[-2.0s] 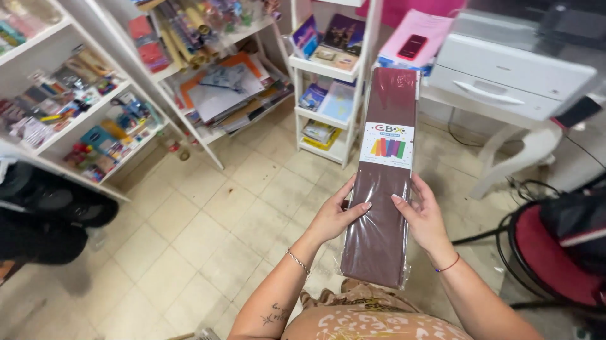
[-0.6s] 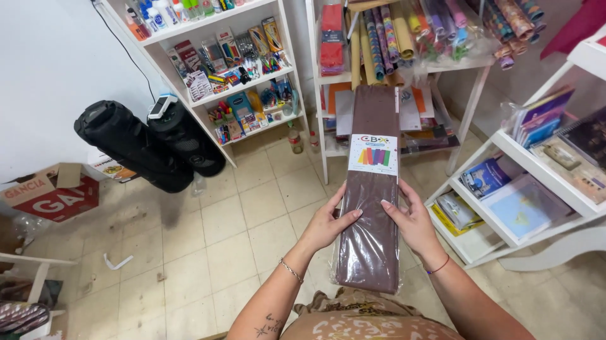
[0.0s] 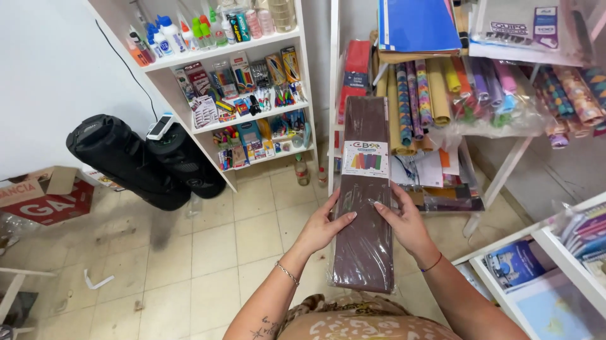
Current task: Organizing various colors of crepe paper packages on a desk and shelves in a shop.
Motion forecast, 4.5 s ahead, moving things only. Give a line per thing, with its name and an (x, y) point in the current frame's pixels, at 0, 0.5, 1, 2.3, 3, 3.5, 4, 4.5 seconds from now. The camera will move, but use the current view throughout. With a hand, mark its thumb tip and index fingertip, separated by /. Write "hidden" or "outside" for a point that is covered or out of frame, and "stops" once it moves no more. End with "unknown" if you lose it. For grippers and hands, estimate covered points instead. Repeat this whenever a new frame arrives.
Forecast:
brown crepe paper package: (365, 184) (346, 132) (344, 112) (357, 81) (358, 75) stops
left hand: (358, 216)/(342, 189) (335, 135)/(327, 123) (332, 109)/(326, 101) (351, 92)/(350, 85) (345, 108)/(348, 98) (343, 100)/(346, 96) (357, 108)/(363, 103) (392, 152)/(403, 148)
right hand: (375, 205)/(390, 182) (347, 132)/(362, 124) (345, 112)/(358, 105) (346, 112)/(354, 94) (349, 114)/(357, 99) (349, 107)/(356, 97) (359, 111)/(368, 102) (392, 156)/(405, 150)

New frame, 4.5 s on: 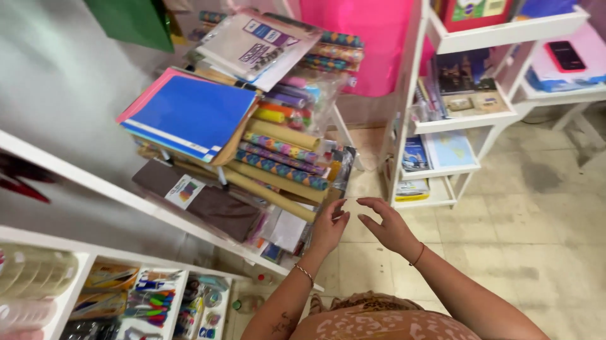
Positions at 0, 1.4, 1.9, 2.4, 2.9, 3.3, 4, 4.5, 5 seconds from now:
left hand: (349, 214)/(344, 200) outside outside outside outside outside unknown
right hand: (361, 217)/(357, 201) outside outside outside outside outside unknown

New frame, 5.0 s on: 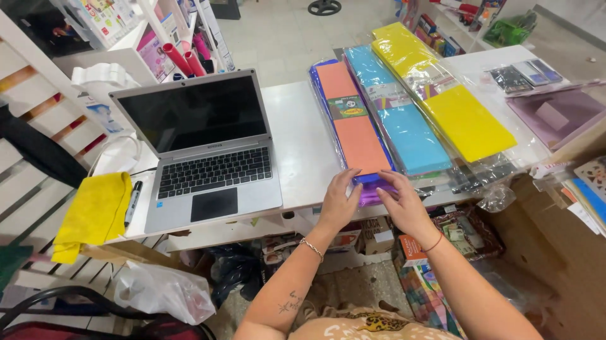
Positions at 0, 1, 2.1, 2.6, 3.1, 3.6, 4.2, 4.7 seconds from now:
orange crepe paper package: (348, 110) (360, 152) (349, 177) (319, 188) (273, 227) outside outside hidden
left hand: (360, 185)/(359, 170) (352, 202)/(354, 194) (348, 185)/(334, 176) (316, 211)/(302, 194) (292, 282)/(266, 268) outside outside unknown
right hand: (379, 190)/(378, 174) (380, 182)/(380, 165) (380, 197)/(377, 182) (346, 214)/(343, 199) (317, 258)/(307, 245) outside outside unknown

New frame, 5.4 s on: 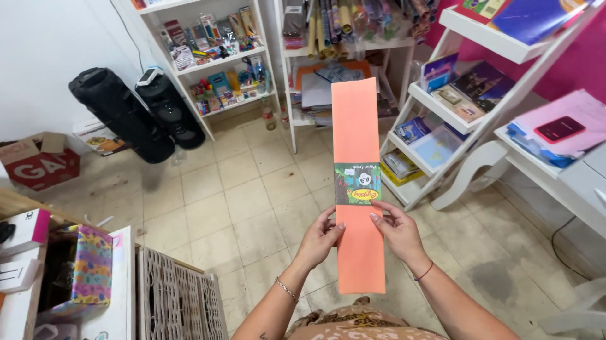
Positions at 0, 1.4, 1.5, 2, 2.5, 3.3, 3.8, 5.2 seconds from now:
orange crepe paper package: (358, 184) (294, 89) (297, 80) (294, 61) (289, 41) (298, 28) (295, 16) (298, 10)
left hand: (343, 225)/(338, 207) (279, 97)/(277, 94) (282, 87)/(280, 87) (280, 75)/(279, 72) (270, 46)/(270, 47) (286, 32)/(287, 35) (288, 19)/(287, 23) (289, 26)/(290, 16)
right hand: (372, 217)/(374, 200) (299, 96)/(302, 85) (301, 85)/(304, 75) (298, 63)/(300, 54) (285, 38)/(289, 35) (298, 23)/(301, 21) (297, 24)/(300, 25) (296, 28)/(298, 23)

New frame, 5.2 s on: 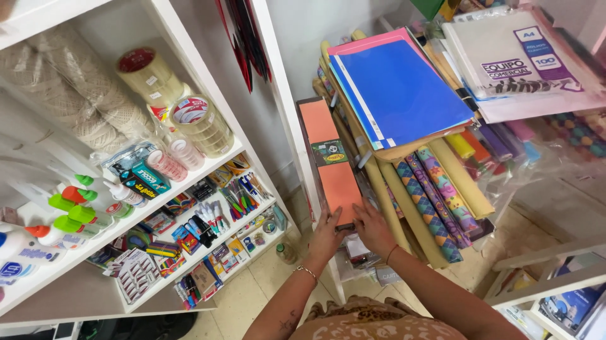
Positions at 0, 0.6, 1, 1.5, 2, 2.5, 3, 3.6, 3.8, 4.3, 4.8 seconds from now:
left hand: (347, 231)/(342, 206) (349, 228)/(346, 211) (372, 237)/(365, 216) (457, 306)/(458, 279) outside outside unknown
right hand: (354, 218)/(352, 204) (365, 216)/(365, 201) (380, 243)/(385, 223) (463, 320)/(476, 304) outside outside unknown

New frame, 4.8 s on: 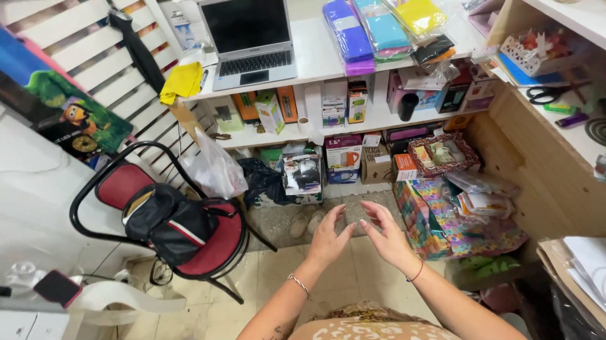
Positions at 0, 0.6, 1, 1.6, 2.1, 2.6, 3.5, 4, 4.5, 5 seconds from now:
dark blue crepe paper package: (347, 26) (347, 26) (347, 26) (347, 26) (347, 26) (345, 37) (339, 56) (337, 63) (333, 76) (332, 83)
left hand: (354, 225)/(344, 205) (363, 146)/(354, 134) (372, 105)/(362, 98) (351, 55)/(351, 49) (348, 54)/(352, 53) (342, 60)/(344, 59) (339, 51)/(331, 55) (334, 57)/(322, 58) (330, 60)/(323, 60) (327, 60)/(320, 56)
right hand: (362, 222)/(362, 202) (368, 142)/(366, 129) (376, 103)/(374, 93) (369, 73)/(369, 64) (363, 62)/(366, 55) (359, 52)/(358, 43) (356, 68)/(355, 55) (346, 56)/(354, 52) (338, 71)/(345, 62) (336, 74)/(346, 68)

